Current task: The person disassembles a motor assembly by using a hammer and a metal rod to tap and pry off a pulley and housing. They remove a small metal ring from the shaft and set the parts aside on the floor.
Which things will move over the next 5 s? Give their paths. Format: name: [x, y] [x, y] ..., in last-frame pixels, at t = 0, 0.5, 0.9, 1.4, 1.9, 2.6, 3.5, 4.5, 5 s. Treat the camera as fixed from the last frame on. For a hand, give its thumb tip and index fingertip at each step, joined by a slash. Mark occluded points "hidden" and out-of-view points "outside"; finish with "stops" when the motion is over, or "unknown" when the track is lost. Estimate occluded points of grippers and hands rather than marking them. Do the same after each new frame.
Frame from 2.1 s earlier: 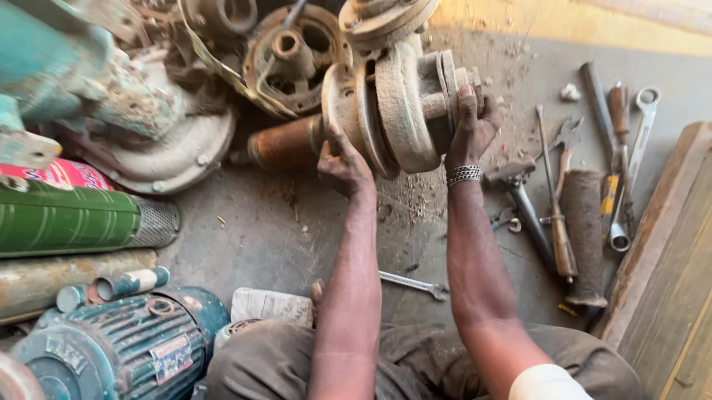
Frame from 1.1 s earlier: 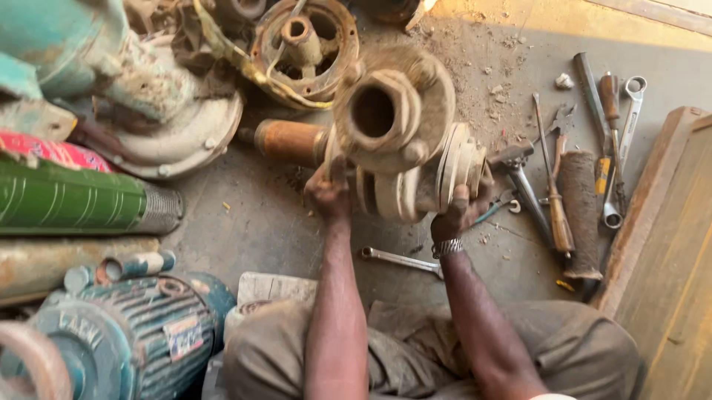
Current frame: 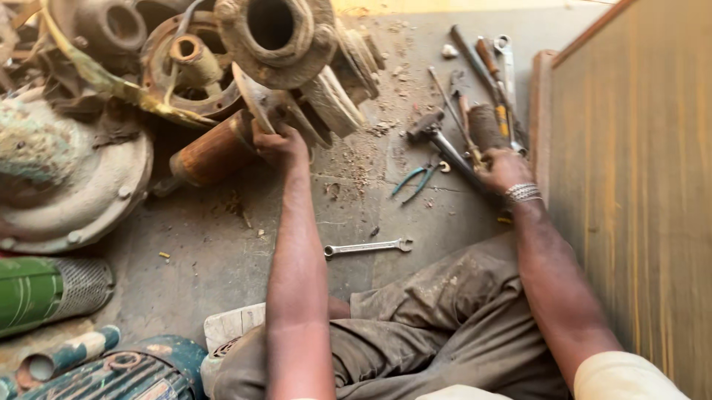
rusty pump assembly with rotor shaft: [284, 109] [290, 100] [292, 99] [296, 102] [291, 96] [294, 100] [290, 93] stops
long screwdriver with light wooden handle: [464, 136] [459, 131] [369, 230] [361, 224] [307, 208] [340, 229] [289, 171] [146, 139] [350, 224]
left hand: [273, 110]/[258, 118] [276, 93]/[261, 98] [277, 82]/[277, 87] [267, 67]/[271, 68] [270, 63]/[271, 68] [268, 76]/[267, 81] [260, 115]/[284, 102] [286, 143]/[306, 146] [298, 113]/[303, 114]
right hand: [475, 163]/[480, 152] [473, 143]/[486, 143] [409, 233]/[398, 208] [398, 223]/[392, 200] [330, 228]/[335, 202] [353, 243]/[350, 221] [328, 164]/[322, 162] [164, 147]/[158, 136] [386, 221]/[375, 201]

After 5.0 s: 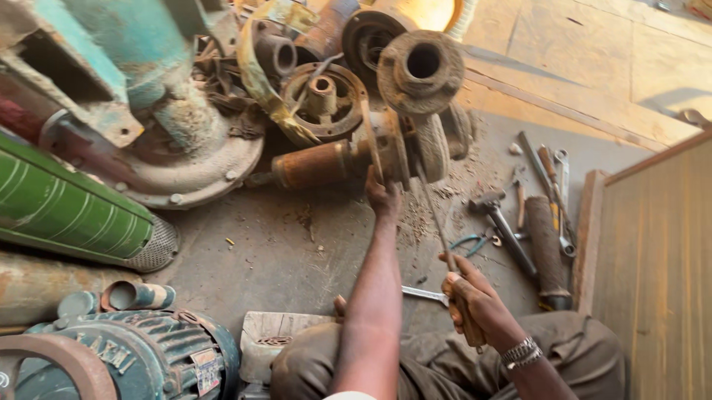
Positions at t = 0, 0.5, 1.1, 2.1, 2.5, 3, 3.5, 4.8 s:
long screwdriver with light wooden handle: [446, 250] [416, 252] [435, 260] [440, 249] [461, 240] [447, 232] [438, 243] [453, 293]
left hand: [390, 161]/[388, 165] [389, 159]/[395, 159] [388, 160]/[395, 171] [399, 158]/[396, 156] [396, 166]/[395, 151] [399, 164]/[395, 153] [398, 169]/[396, 156] [365, 128]/[368, 141]
right hand: [446, 271]/[436, 253] [406, 273]/[410, 257] [426, 285]/[424, 269] [431, 268]/[427, 262] [449, 264]/[442, 260] [445, 253]/[440, 248] [439, 256]/[435, 246] [451, 315]/[442, 306]

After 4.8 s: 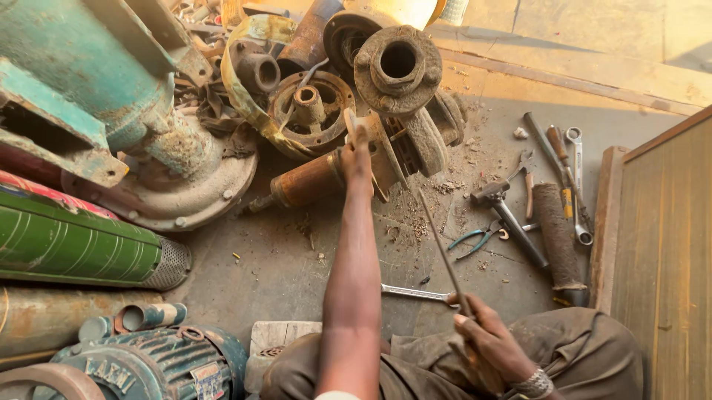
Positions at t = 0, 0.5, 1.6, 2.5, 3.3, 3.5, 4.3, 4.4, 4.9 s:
rusty pump assembly with rotor shaft: [378, 153] [380, 162] [419, 176] [425, 183] [424, 179] [424, 180] [426, 186] stops
long screwdriver with light wooden handle: [458, 291] [505, 168] [549, 133] [604, 145] [520, 105] [527, 98] [495, 83] [453, 107] [526, 125]
left hand: [357, 129]/[363, 141] [362, 151]/[377, 170] [428, 191]/[424, 198] [429, 169]/[396, 156] [436, 174]/[398, 156] [433, 176]/[397, 157] [437, 187]/[402, 168] [438, 187]/[404, 169] [441, 190]/[413, 175]
right hand: [457, 314]/[448, 304] [476, 190]/[488, 187] [518, 171]/[528, 135] [628, 251]/[623, 218] [651, 29]/[613, 65] [642, 16]/[603, 62] outside/[506, 35] [489, 26]/[480, 57] [604, 66]/[586, 97]

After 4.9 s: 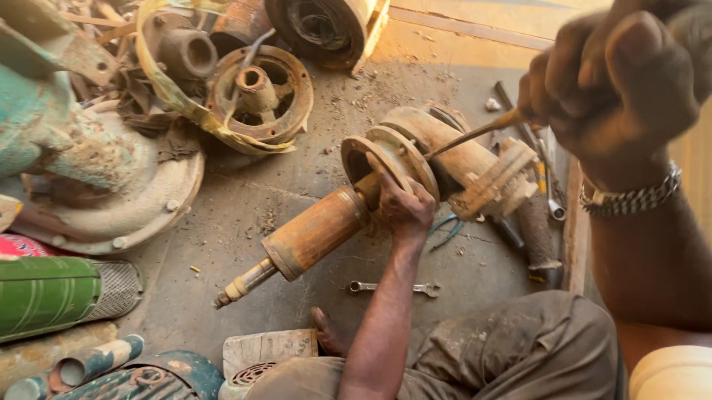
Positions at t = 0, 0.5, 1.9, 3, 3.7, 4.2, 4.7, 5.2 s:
long screwdriver with light wooden handle: [506, 120] [419, 208] [534, 162] [478, 207] [492, 237] [483, 209] [518, 195] [511, 186]
left hand: [410, 174]/[379, 160] [410, 190]/[412, 182] [396, 164]/[359, 143] [380, 161]/[360, 142] [376, 158]/[368, 142] [371, 162]/[361, 145] [365, 159]/[359, 141] [370, 160]/[384, 162]
right hand: [599, 49]/[575, 86] [362, 215]/[400, 212] [447, 189]/[467, 217] [467, 205]/[468, 217] [490, 255]/[478, 241] [459, 201]/[460, 206] [629, 195]/[617, 219] [586, 182]/[587, 198]

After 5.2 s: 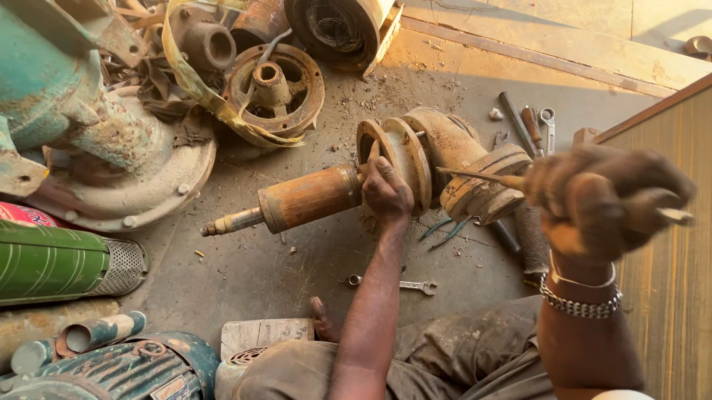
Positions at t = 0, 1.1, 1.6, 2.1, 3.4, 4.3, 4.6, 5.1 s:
rusty pump assembly with rotor shaft: [398, 167] [400, 168] [394, 169] [395, 170] [370, 153] [379, 135] [383, 156] [374, 145]
long screwdriver with light wooden handle: [512, 181] [470, 169] [494, 141] [567, 131] [612, 190] stops
left hand: [378, 160]/[390, 164] [398, 159]/[376, 142] [378, 150]/[356, 133] [377, 156]/[356, 136] [338, 124]/[327, 113] [370, 145]/[369, 156] [371, 159]/[368, 177] [358, 137]/[362, 156]
right hand: [580, 180]/[582, 196] [511, 102]/[500, 131] [494, 87]/[510, 108] [545, 129]/[561, 136] [415, 110]/[438, 95] [450, 72]/[468, 40] [447, 45]/[457, 35] [452, 41]/[450, 36]

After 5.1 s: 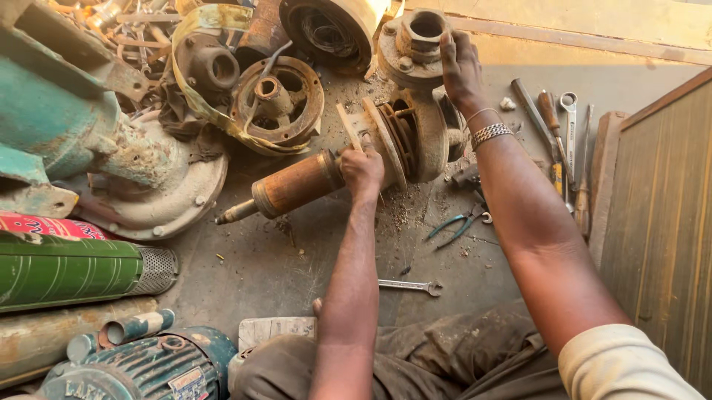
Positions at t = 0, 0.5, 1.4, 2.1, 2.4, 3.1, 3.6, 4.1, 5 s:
rusty pump assembly with rotor shaft: [373, 147] [367, 132] [362, 131] [364, 115] stops
screwdriver with dark reddish wooden handle: [555, 126] [555, 126] [555, 126] [555, 126] [555, 126] [564, 107] [540, 167] [434, 264] [393, 206]
left hand: [363, 138]/[369, 156] [356, 109]/[347, 118] [362, 144]/[351, 150] [366, 161]/[332, 134] [365, 268]/[346, 229] [369, 275]/[357, 235] [384, 270]/[374, 228] [383, 267]/[371, 227] [360, 260]/[352, 224]
right hand: [442, 35]/[447, 27] [428, 232]/[436, 200] [446, 232]/[460, 207] [517, 187]/[536, 170] [545, 154]/[559, 150] [557, 134]/[564, 133] [571, 174]/[555, 144] [434, 262]/[433, 233] [382, 218]/[395, 199]

